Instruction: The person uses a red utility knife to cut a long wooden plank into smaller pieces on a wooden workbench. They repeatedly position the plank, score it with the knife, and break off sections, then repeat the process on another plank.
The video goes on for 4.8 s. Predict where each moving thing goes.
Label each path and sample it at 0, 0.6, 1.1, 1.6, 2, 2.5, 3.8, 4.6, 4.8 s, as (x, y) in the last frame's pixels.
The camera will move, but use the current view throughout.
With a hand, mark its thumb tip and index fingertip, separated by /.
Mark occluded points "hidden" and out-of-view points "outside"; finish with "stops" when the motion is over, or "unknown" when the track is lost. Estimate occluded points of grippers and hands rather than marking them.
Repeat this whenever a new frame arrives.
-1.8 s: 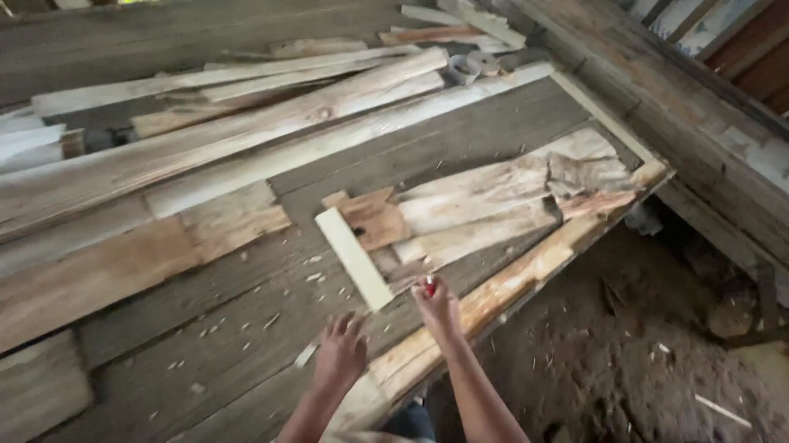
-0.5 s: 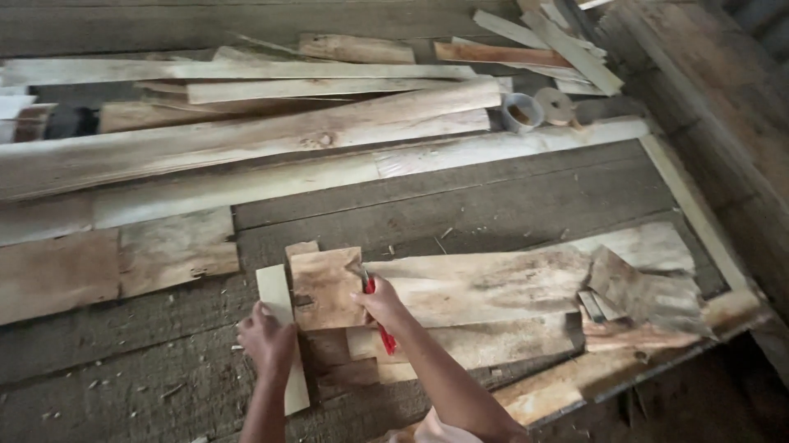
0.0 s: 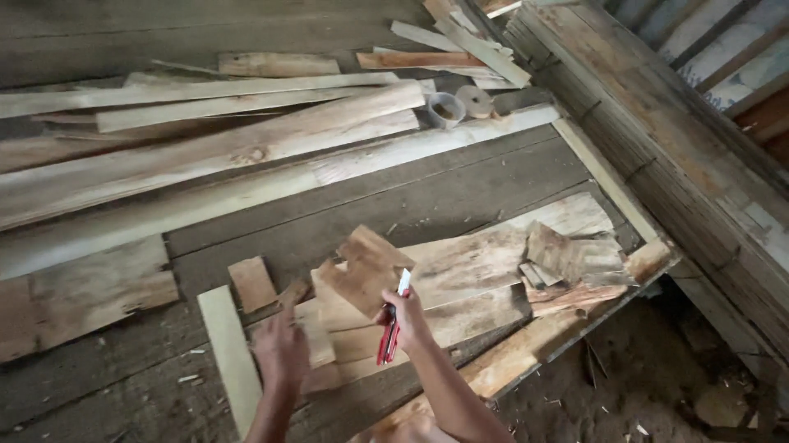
red utility knife: (393, 320) (505, 299) (493, 301) (499, 297) (506, 333) (464, 258) (413, 249) (442, 239) (440, 267)
notched brown veneer square: (366, 271) (558, 228) stops
wide mottled veneer sheet: (444, 271) (426, 272) (427, 270) (431, 256) (411, 312) (429, 324) (434, 323) (432, 331) (432, 331)
long pale veneer plank: (561, 215) (561, 215) (561, 215) (561, 215) (561, 215) (445, 265) (453, 261) (418, 246) (409, 235)
left hand: (293, 333)/(293, 299) (392, 317)/(378, 287) (389, 318)/(382, 282) (328, 312)/(303, 286) (371, 292)/(365, 272) (405, 323)/(407, 309) (407, 334)/(404, 319) (391, 268)/(394, 274) (374, 263)/(385, 270)
right hand: (382, 292)/(388, 290) (512, 272)/(516, 275) (500, 277)/(502, 284) (507, 272)/(509, 276) (491, 306)/(494, 311) (462, 256)/(464, 255) (422, 261)/(416, 256) (422, 238)/(413, 218) (424, 248)/(428, 244)

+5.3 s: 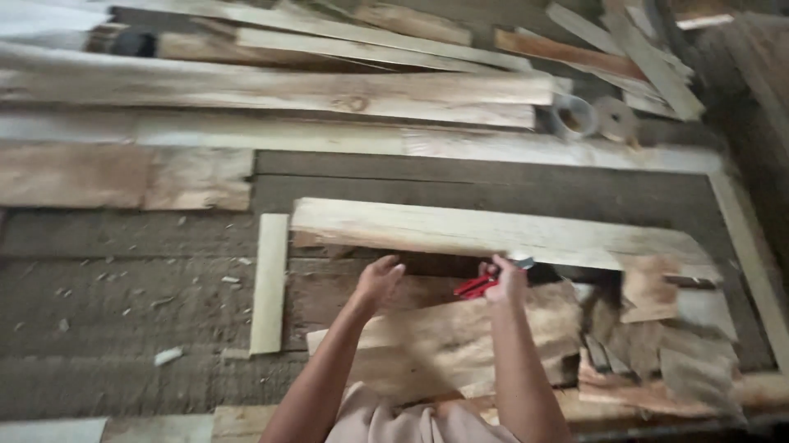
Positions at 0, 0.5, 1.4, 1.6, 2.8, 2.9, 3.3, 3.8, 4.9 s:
red utility knife: (486, 282) (448, 284) (351, 259) (360, 254) (360, 228) (358, 228) (356, 232) (307, 263) (344, 236)
short pale wooden straightedge: (270, 283) (264, 281) (264, 270) (264, 270) (264, 270) (264, 270) (264, 270) (268, 281) (317, 219)
long pale veneer plank: (505, 239) (488, 218) (480, 211) (488, 210) (485, 195) (485, 196) (487, 199) (497, 205) (497, 205)
small tan rectangular veneer offcut: (308, 221) (308, 221) (308, 221) (310, 224) (324, 216) (323, 213) hidden hidden (288, 271)
left hand: (405, 265)/(398, 257) (292, 275)/(264, 259) (311, 241)/(315, 236) (304, 243)/(303, 233) (350, 245)/(340, 229) (348, 237)/(340, 230) (320, 230)/(315, 207) (265, 254)/(255, 263) (291, 243)/(291, 246)
right hand: (495, 252)/(500, 257) (428, 251)/(437, 248) (318, 258)/(333, 241) (339, 260)/(341, 245) (336, 222)/(336, 218) (337, 223)/(337, 220) (336, 230)/(337, 222) (298, 275)/(305, 270) (317, 237)/(330, 233)

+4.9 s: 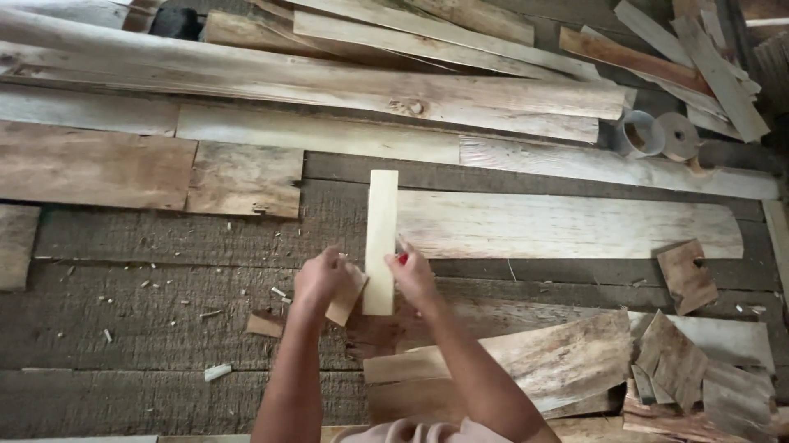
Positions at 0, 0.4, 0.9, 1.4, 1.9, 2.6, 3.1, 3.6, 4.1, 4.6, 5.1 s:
red utility knife: (403, 258) (416, 265) (412, 280) (409, 283) (407, 282) (408, 308) (448, 272) (423, 286) (414, 314) (436, 297) (418, 305)
short pale wooden straightedge: (381, 242) (393, 247) (394, 255) (393, 253) (392, 255) (388, 249) (451, 229) (419, 236) (391, 243) stops
small tan rectangular veneer offcut: (346, 295) (327, 299) stops
left hand: (347, 263)/(343, 262) (374, 245)/(366, 228) (385, 277)/(388, 234) (384, 262)/(385, 230) (381, 262)/(383, 235) (368, 248)/(374, 230) (398, 271)/(408, 255) (353, 256)/(358, 239) (386, 250)/(385, 227) (391, 252)/(391, 226) (380, 254)/(387, 226)
right hand: (377, 259)/(386, 252) (401, 268)/(411, 252) (404, 286)/(407, 271) (403, 288)/(408, 272) (397, 287)/(404, 265) (379, 303)/(403, 261) (424, 270)/(458, 245) (400, 292)/(429, 253) (392, 316)/(407, 267) (418, 290)/(425, 280) (388, 301)/(410, 271)

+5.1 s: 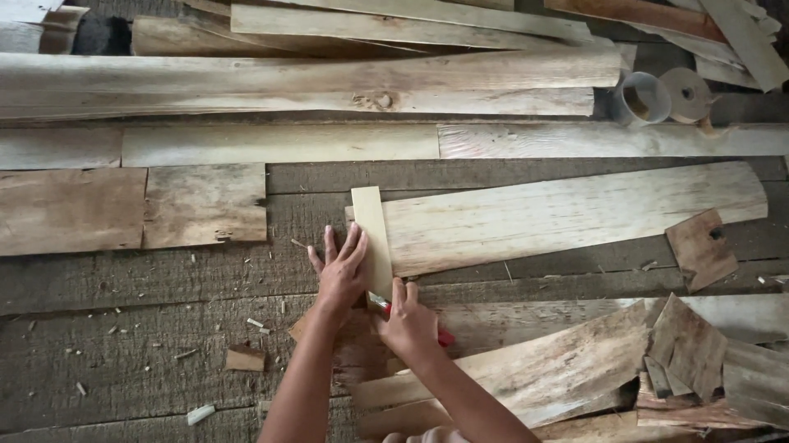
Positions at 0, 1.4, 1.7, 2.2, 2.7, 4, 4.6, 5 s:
red utility knife: (407, 320) (409, 331) (409, 328) (415, 329) (414, 329) (416, 325) (433, 283) (415, 275)
left hand: (362, 266)/(366, 234) (374, 267)/(365, 231) (376, 265)/(365, 232) (374, 269)/(368, 232) (372, 270)/(368, 231) (379, 268)/(367, 226) (380, 271)/(372, 231) (382, 279)/(373, 230)
right hand: (373, 319)/(396, 283) (372, 330)/(399, 286) (373, 328)/(398, 285) (377, 340)/(398, 285) (378, 339)/(398, 286) (378, 337)/(396, 285) (425, 290)/(432, 264) (399, 262)/(406, 258)

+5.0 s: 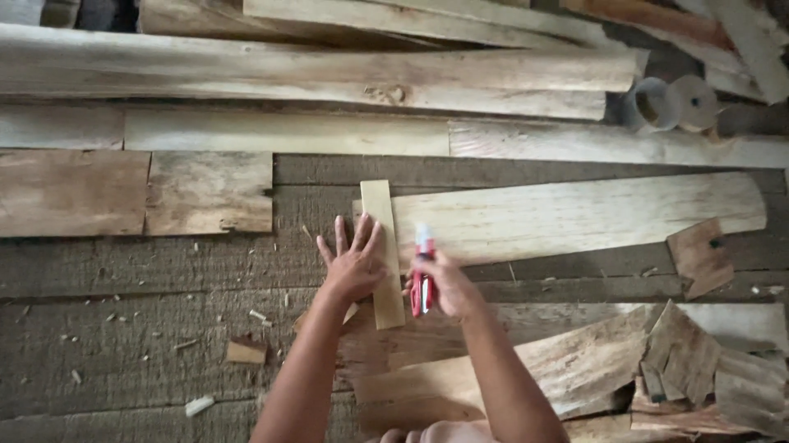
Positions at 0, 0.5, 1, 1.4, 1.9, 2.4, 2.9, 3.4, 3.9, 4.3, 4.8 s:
red utility knife: (423, 273) (398, 220) (398, 221) (399, 237) (406, 289) (410, 254) (399, 220) (398, 232) (424, 281) (411, 279) (402, 228)
right hand: (407, 260)/(413, 255) (395, 240)/(404, 205) (395, 241)/(401, 205) (391, 271)/(404, 222) (413, 327)/(413, 275) (414, 278)/(416, 237) (399, 238)/(402, 203) (401, 262)/(402, 217) (410, 305)/(416, 280) (402, 296)/(407, 277) (404, 250)/(408, 212)

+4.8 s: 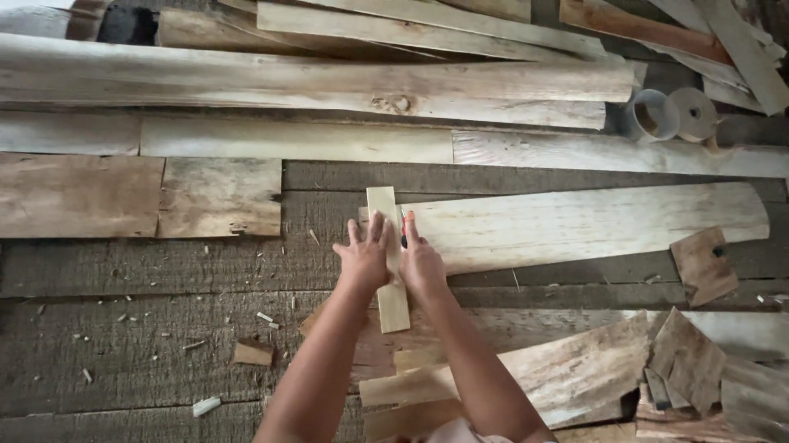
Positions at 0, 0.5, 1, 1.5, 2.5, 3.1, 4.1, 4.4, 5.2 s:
red utility knife: (406, 231) (403, 227) (402, 224) (404, 240) (409, 295) (402, 223) (403, 241) (406, 260) (404, 224)
left hand: (391, 283)/(387, 226) (389, 281)/(387, 228) (387, 284)/(385, 228) (383, 282)/(388, 224) (383, 261)/(385, 216) (389, 283)/(388, 226) (389, 276)/(390, 217) (386, 272)/(390, 216) (388, 281)/(386, 223)
right hand: (408, 253)/(412, 215) (402, 249)/(407, 211) (405, 254)/(404, 211) (408, 273)/(408, 228) (413, 335)/(412, 282) (398, 245)/(403, 204) (408, 275)/(408, 230) (415, 303)/(409, 251) (406, 245)/(409, 207)

